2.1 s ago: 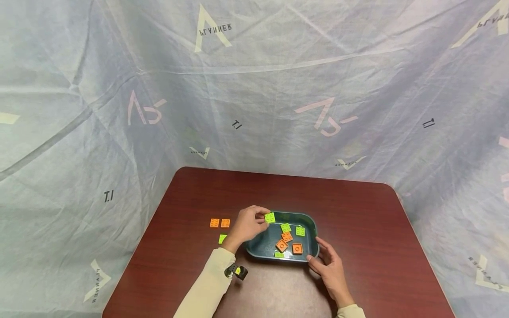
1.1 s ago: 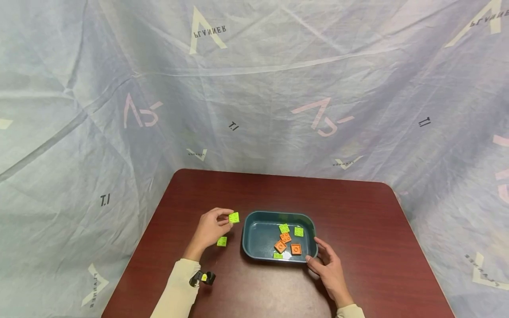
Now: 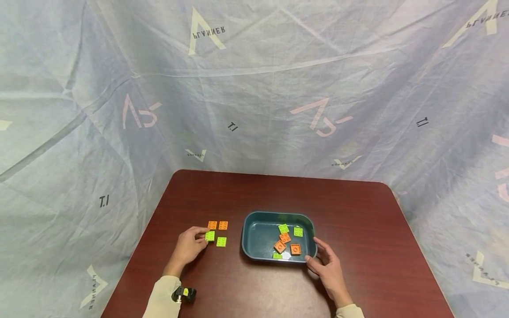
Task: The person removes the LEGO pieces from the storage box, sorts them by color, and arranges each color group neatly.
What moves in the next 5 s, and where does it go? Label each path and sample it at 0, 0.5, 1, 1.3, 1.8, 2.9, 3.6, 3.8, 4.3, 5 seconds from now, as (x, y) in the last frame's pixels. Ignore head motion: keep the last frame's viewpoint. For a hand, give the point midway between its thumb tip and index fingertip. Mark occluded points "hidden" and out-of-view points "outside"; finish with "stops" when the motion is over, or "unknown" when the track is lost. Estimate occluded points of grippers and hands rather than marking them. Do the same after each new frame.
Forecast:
left hand: (209, 236) (209, 240) (209, 240) (210, 238) (220, 226) (268, 230) (284, 240) (287, 243) (286, 247) (286, 249)

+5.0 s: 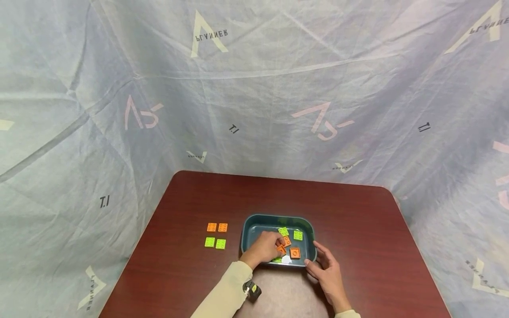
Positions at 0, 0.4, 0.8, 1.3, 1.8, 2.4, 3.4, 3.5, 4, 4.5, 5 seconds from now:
orange LEGO brick: (282, 249) (282, 245) (282, 242) (283, 240) (280, 237) (277, 230) (262, 224) (259, 224) (241, 220) (218, 221) (206, 223)
left hand: (285, 252) (285, 248) (285, 242) (284, 240) (282, 237) (278, 231) (262, 225) (259, 224) (241, 224) (218, 223) (205, 223)

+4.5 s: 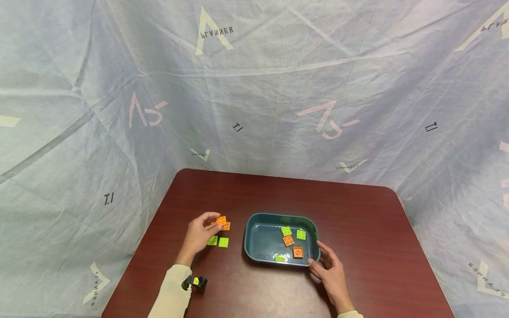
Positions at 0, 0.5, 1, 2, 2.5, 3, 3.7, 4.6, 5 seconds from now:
orange LEGO brick: (221, 220) (209, 222) (204, 224) stops
left hand: (221, 222) (208, 222) (203, 223) (203, 225) (203, 222) (212, 213) (235, 213) (271, 231) (280, 241)

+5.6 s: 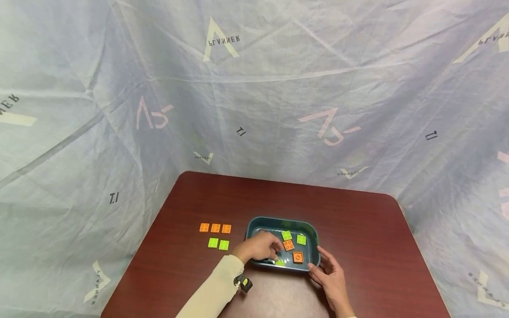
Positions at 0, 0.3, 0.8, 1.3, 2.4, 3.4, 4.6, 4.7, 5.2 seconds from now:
lime green LEGO brick: (280, 262) (281, 262) (281, 261) (281, 261) (276, 243) (266, 229) (233, 226) (229, 226) (213, 232)
left hand: (282, 258) (282, 261) (283, 262) (283, 262) (282, 246) (269, 231) (235, 228) (230, 229) (214, 233)

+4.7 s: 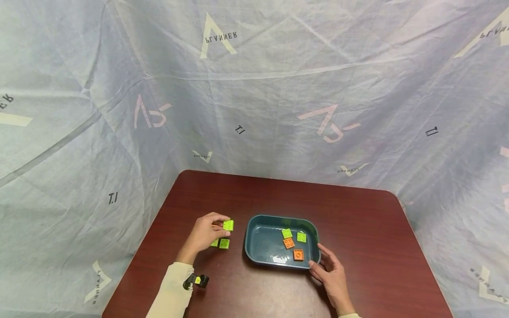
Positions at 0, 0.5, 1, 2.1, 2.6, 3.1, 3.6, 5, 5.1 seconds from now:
lime green LEGO brick: (228, 225) (213, 231) (205, 236) (203, 239) stops
left hand: (230, 227) (214, 232) (206, 236) (202, 240) (210, 226) (236, 219) (263, 221) (287, 228) (287, 229)

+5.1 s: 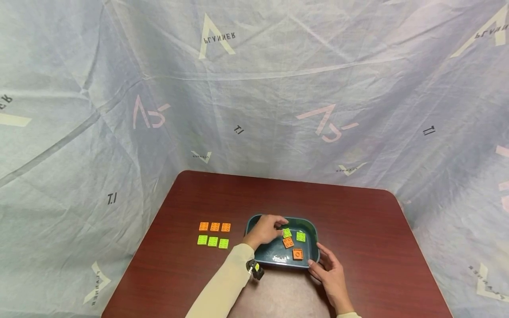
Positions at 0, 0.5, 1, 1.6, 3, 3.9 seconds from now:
lime green LEGO brick: (287, 232) (286, 232) (285, 235) (283, 238) (279, 228) (259, 218)
left hand: (287, 229) (289, 233) (288, 237) (285, 239) (281, 230) (259, 220)

